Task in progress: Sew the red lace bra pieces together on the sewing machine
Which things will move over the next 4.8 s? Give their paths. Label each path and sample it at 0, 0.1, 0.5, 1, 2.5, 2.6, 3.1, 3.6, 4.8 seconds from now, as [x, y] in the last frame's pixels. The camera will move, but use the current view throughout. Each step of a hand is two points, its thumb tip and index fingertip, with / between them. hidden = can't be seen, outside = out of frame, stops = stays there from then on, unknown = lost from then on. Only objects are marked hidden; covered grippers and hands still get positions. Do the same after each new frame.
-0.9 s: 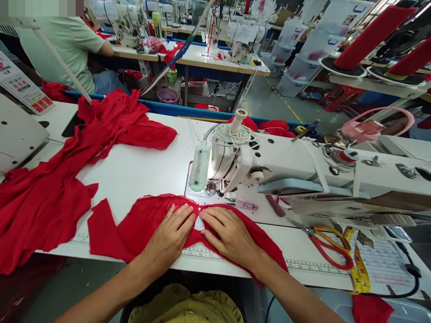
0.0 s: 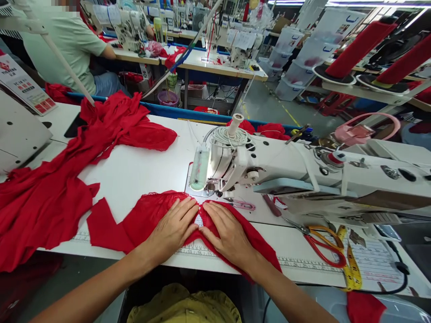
left hand: [197, 223]/[201, 207] [197, 224]/[199, 203] [198, 224]/[198, 198] [199, 230]/[198, 197] [193, 230]/[199, 215] [195, 240]/[201, 227] [198, 251]/[200, 232] [198, 250]/[200, 232] [195, 245]/[200, 234]
right hand: [205, 226]/[202, 204] [205, 228]/[204, 203] [207, 230]/[208, 199] [208, 236]/[207, 200] [211, 221]/[203, 209] [207, 216]/[198, 216] [195, 217]/[195, 218] [195, 215]/[195, 218] unknown

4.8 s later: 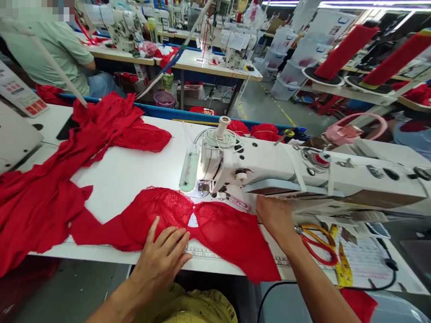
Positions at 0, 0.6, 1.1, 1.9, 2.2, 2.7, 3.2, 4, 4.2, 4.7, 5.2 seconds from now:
red lace bra: [193, 225] [191, 228] [191, 227] [190, 228] [189, 230] [188, 230] [184, 229] [186, 232] stops
left hand: [187, 247]/[192, 236] [185, 216]/[193, 222] [185, 216]/[193, 221] [181, 249]/[190, 241] [182, 249]/[186, 240] [180, 252]/[184, 240] [182, 256]/[185, 238] [182, 254]/[187, 240] [181, 254]/[186, 240] [186, 255]/[189, 240] [185, 254]/[191, 241]

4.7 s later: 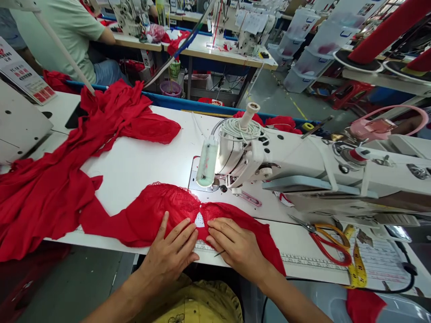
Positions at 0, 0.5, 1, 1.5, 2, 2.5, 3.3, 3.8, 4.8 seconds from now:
red lace bra: [199, 224] [199, 224] [198, 225] [204, 219] [205, 217] [205, 217] [204, 217] [204, 219] [190, 237]
maroon-handled awl: [222, 252] [224, 253] [227, 253] hidden hidden hidden hidden hidden [217, 302]
left hand: [197, 248]/[200, 233] [195, 247]/[201, 234] [196, 242]/[202, 229] [201, 223]/[205, 196] [201, 222]/[203, 195] [202, 224]/[202, 195] [201, 224]/[203, 195] [202, 225]/[204, 195] [179, 225]/[185, 227]
right hand: [210, 237]/[207, 232] [212, 236]/[209, 227] [212, 234]/[206, 225] [213, 229]/[216, 203] [213, 228]/[216, 202] [214, 227]/[215, 202] [214, 226]/[215, 201] [215, 227]/[214, 201] [203, 271]/[202, 262]

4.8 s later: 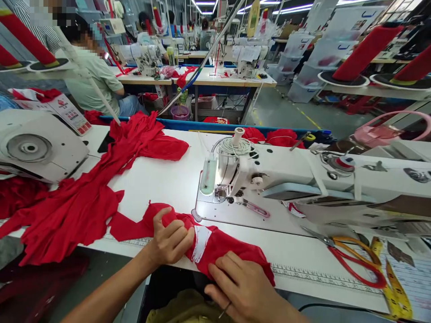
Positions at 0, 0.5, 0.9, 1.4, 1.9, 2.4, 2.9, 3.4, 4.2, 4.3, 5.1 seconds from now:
red lace bra: [199, 244] [197, 245] [198, 247] [198, 248] [198, 248] [199, 248] [200, 247] [196, 240] [207, 223] [215, 223] [218, 224]
maroon-handled awl: [226, 309] [213, 268] hidden hidden hidden hidden hidden hidden hidden hidden hidden
left hand: [189, 232]/[194, 234] [187, 239]/[195, 233] [189, 241]/[193, 243] [187, 242]/[193, 244] [185, 244]/[193, 243] [186, 242]/[193, 244] [187, 241]/[194, 243] [185, 229]/[191, 232] [204, 225]/[206, 215] [201, 227]/[205, 216] [173, 229]/[189, 215]
right hand: [212, 277]/[211, 270] [208, 250]/[206, 253] [208, 240]/[213, 251] [208, 238]/[211, 249] [208, 237]/[212, 249] [211, 235]/[215, 248] unknown

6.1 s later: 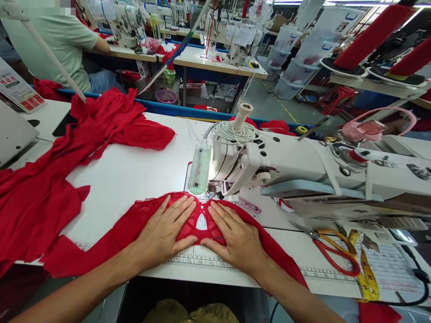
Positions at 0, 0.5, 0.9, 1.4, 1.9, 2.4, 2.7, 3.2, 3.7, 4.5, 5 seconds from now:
pink thread snips: [248, 205] [248, 205] [248, 205] [248, 205] [248, 205] [248, 205] [248, 205] [242, 203] [214, 222] [219, 216] [210, 227]
right hand: [203, 238]/[208, 207] [203, 239]/[208, 207] [203, 238]/[207, 206] [203, 238]/[208, 207] [203, 238]/[208, 207] [204, 238]/[207, 207] [206, 238]/[206, 208] [252, 206]/[246, 199] [210, 224]/[208, 221] [213, 225]/[211, 210] [213, 233]/[218, 231]

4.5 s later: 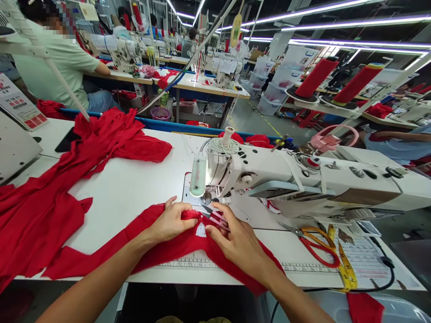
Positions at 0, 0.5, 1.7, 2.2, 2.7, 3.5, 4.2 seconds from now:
pink thread snips: [216, 217] [209, 230] [206, 231] [205, 229] [204, 228] [203, 227] [201, 227]
left hand: [198, 218]/[188, 222] [199, 219]/[186, 222] [197, 220]/[196, 221] [193, 219]/[195, 220] [192, 217]/[195, 219] [193, 218]/[194, 219] [189, 216]/[190, 220]
right hand: [211, 226]/[209, 213] [212, 235]/[216, 233] [209, 235]/[217, 239] [210, 234]/[216, 236] [211, 233]/[214, 233] [209, 230]/[211, 232] [219, 233]/[210, 230]

